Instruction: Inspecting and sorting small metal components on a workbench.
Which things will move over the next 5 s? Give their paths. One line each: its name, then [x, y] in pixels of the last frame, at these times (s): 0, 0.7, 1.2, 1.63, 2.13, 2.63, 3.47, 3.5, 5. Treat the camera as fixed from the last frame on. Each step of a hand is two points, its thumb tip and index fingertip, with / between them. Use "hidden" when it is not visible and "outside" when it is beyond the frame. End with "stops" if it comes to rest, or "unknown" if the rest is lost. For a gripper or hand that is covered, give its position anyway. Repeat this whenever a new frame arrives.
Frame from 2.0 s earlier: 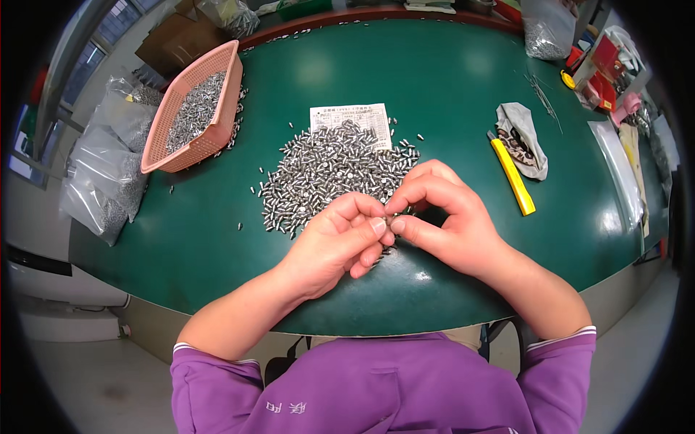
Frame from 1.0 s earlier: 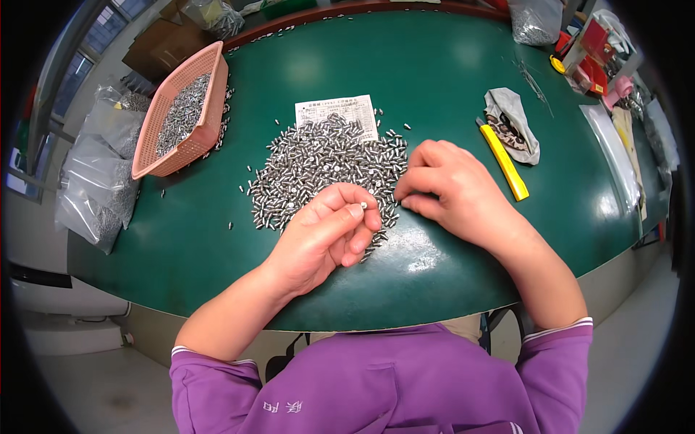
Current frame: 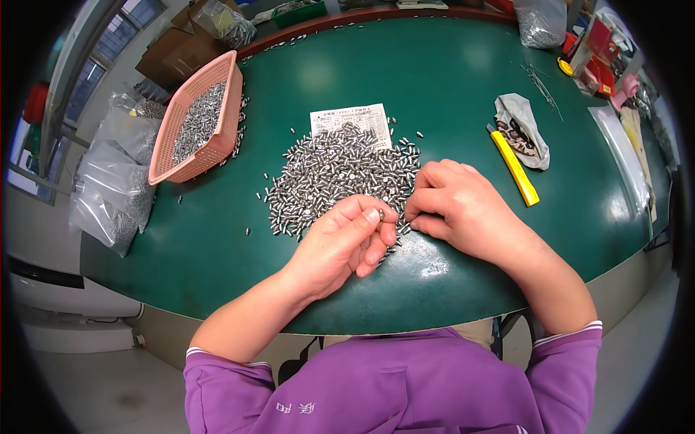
handful of small silver metal cylinders: hidden [369, 211] [375, 226] [376, 226] [376, 227] [376, 227] hidden hidden hidden
left hand: [374, 207]/[392, 214] [338, 181]/[391, 180] [355, 196]/[404, 186] [374, 212]/[388, 206] [362, 199]/[390, 202] [347, 187]/[404, 184] [382, 217]/[396, 212] [382, 215]/[396, 212] [365, 211]/[410, 205]
right hand: [422, 222]/[420, 215] [418, 198]/[418, 187] [397, 222]/[396, 211] [398, 221]/[405, 206] [397, 220]/[405, 202] [400, 221]/[397, 213] [407, 222]/[401, 209] [407, 221]/[401, 208] [396, 245]/[399, 233]

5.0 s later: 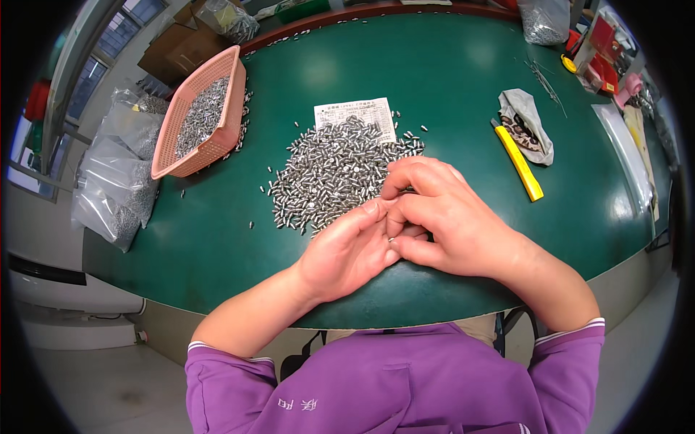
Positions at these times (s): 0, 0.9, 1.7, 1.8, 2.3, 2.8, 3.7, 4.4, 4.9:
small silver metal cylinder: hidden hidden hidden hidden hidden hidden hidden [426, 179] [393, 213]
left hand: [371, 203]/[415, 198] [365, 195]/[390, 204] [390, 217]/[400, 212] [386, 214]/[398, 213] [373, 202]/[398, 208] [391, 216]/[400, 209] [386, 210]/[395, 201] [375, 201]/[395, 205] [388, 211]/[395, 203]
right hand: [401, 238]/[405, 226] [433, 211]/[430, 202] [408, 223]/[407, 208] [415, 211]/[414, 197] [431, 203]/[426, 194] [406, 218]/[402, 204] [408, 204]/[410, 195] [440, 182]/[440, 172] [404, 213]/[402, 203]

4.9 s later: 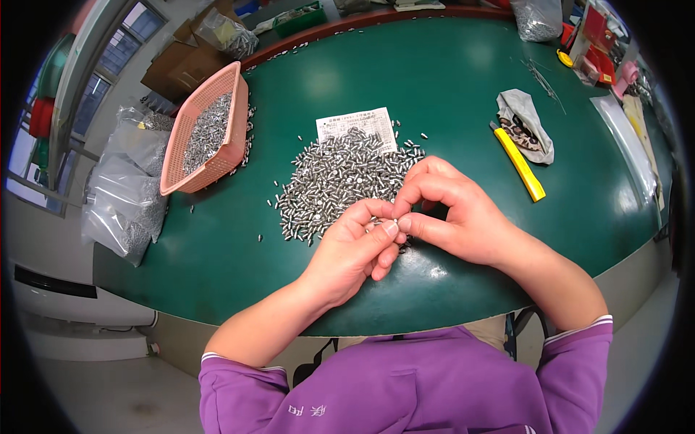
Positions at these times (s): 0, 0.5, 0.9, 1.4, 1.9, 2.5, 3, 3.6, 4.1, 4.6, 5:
left hand: [390, 220]/[397, 212] [373, 206]/[397, 211] [383, 216]/[398, 215] [380, 215]/[393, 221] [378, 219]/[396, 215] [382, 211]/[396, 217] [373, 206]/[396, 212] [386, 215]/[396, 217] [364, 203]/[394, 210] [368, 205]/[392, 211] [389, 220]/[395, 217]
right hand: [406, 221]/[404, 211] [434, 187]/[429, 178] [423, 206]/[425, 195] [420, 203]/[417, 191] [424, 204]/[423, 195] [419, 201]/[414, 190] [420, 204]/[421, 197] [415, 204]/[412, 195] [424, 214]/[417, 205] [427, 214]/[425, 206] [417, 217]/[417, 205]

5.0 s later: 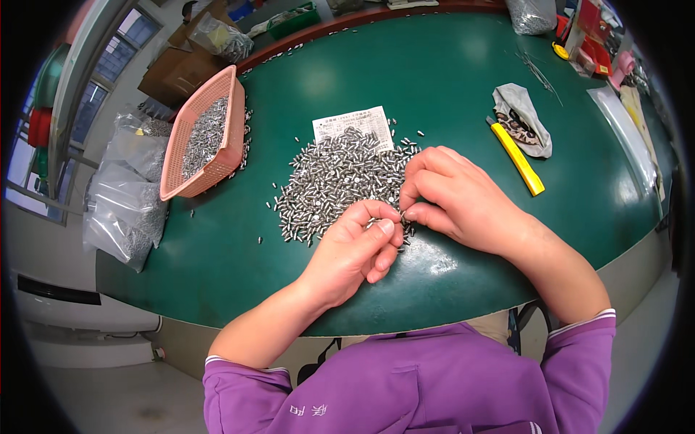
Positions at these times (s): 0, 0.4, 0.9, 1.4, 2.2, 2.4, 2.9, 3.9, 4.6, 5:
small silver metal cylinder: [403, 215] [389, 220] hidden hidden hidden hidden hidden hidden hidden hidden
left hand: [387, 218]/[394, 215] [385, 215]/[396, 220] [376, 209]/[393, 217] [392, 221]/[399, 223] [392, 223]/[400, 225] [393, 223]/[403, 227] [381, 209]/[400, 222] [385, 216]/[396, 221] [373, 215]/[391, 206] [376, 217]/[392, 209]
right hand: [416, 214]/[416, 202] [419, 205]/[416, 195] [422, 218]/[419, 210] [410, 221]/[407, 210] [410, 228]/[408, 213] [407, 225]/[403, 214] [413, 209]/[409, 201] [409, 210]/[395, 189] [425, 198]/[416, 187] [426, 201]/[421, 191]

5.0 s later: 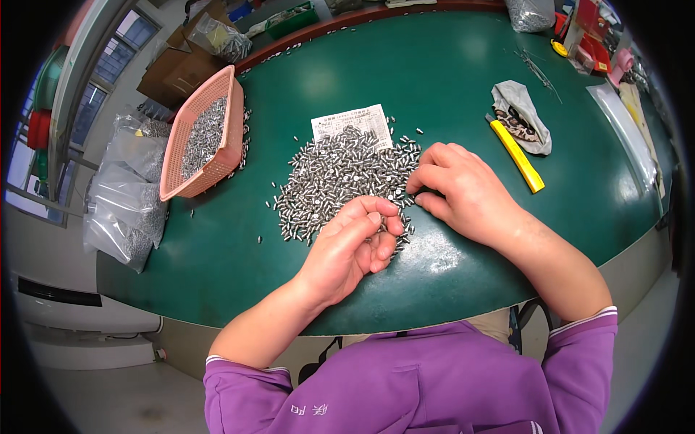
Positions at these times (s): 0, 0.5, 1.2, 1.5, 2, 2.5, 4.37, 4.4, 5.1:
small silver metal cylinder: hidden [413, 198] [392, 218] [386, 218] hidden hidden hidden hidden hidden
left hand: [375, 215]/[391, 207] [378, 215]/[393, 209] [387, 217]/[396, 218] [378, 208]/[396, 220] [387, 217]/[401, 221] [375, 208]/[398, 218] [385, 218]/[395, 211] [385, 217]/[395, 212] [376, 209]/[393, 217]
right hand: [425, 199]/[420, 189] [429, 199]/[425, 189] [413, 207]/[406, 197] [423, 206]/[416, 196] [403, 223]/[398, 212] [423, 197]/[417, 186] [425, 196]/[423, 188] [422, 197]/[420, 189] [443, 154]/[420, 131]

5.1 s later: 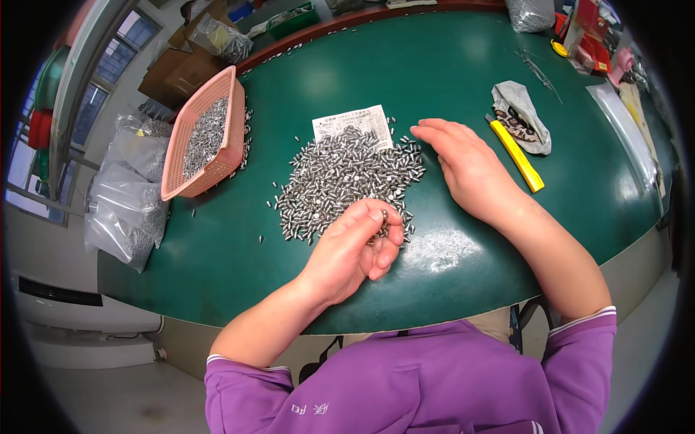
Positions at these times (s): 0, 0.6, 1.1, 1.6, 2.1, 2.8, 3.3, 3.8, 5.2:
right hand: [443, 154]/[420, 131] [432, 177]/[409, 161] [452, 142]/[422, 125] [440, 171]/[432, 160] [403, 213]/[386, 184] [438, 165]/[430, 153] [427, 171]/[426, 164] [434, 181]/[430, 173] [427, 182]/[424, 173]

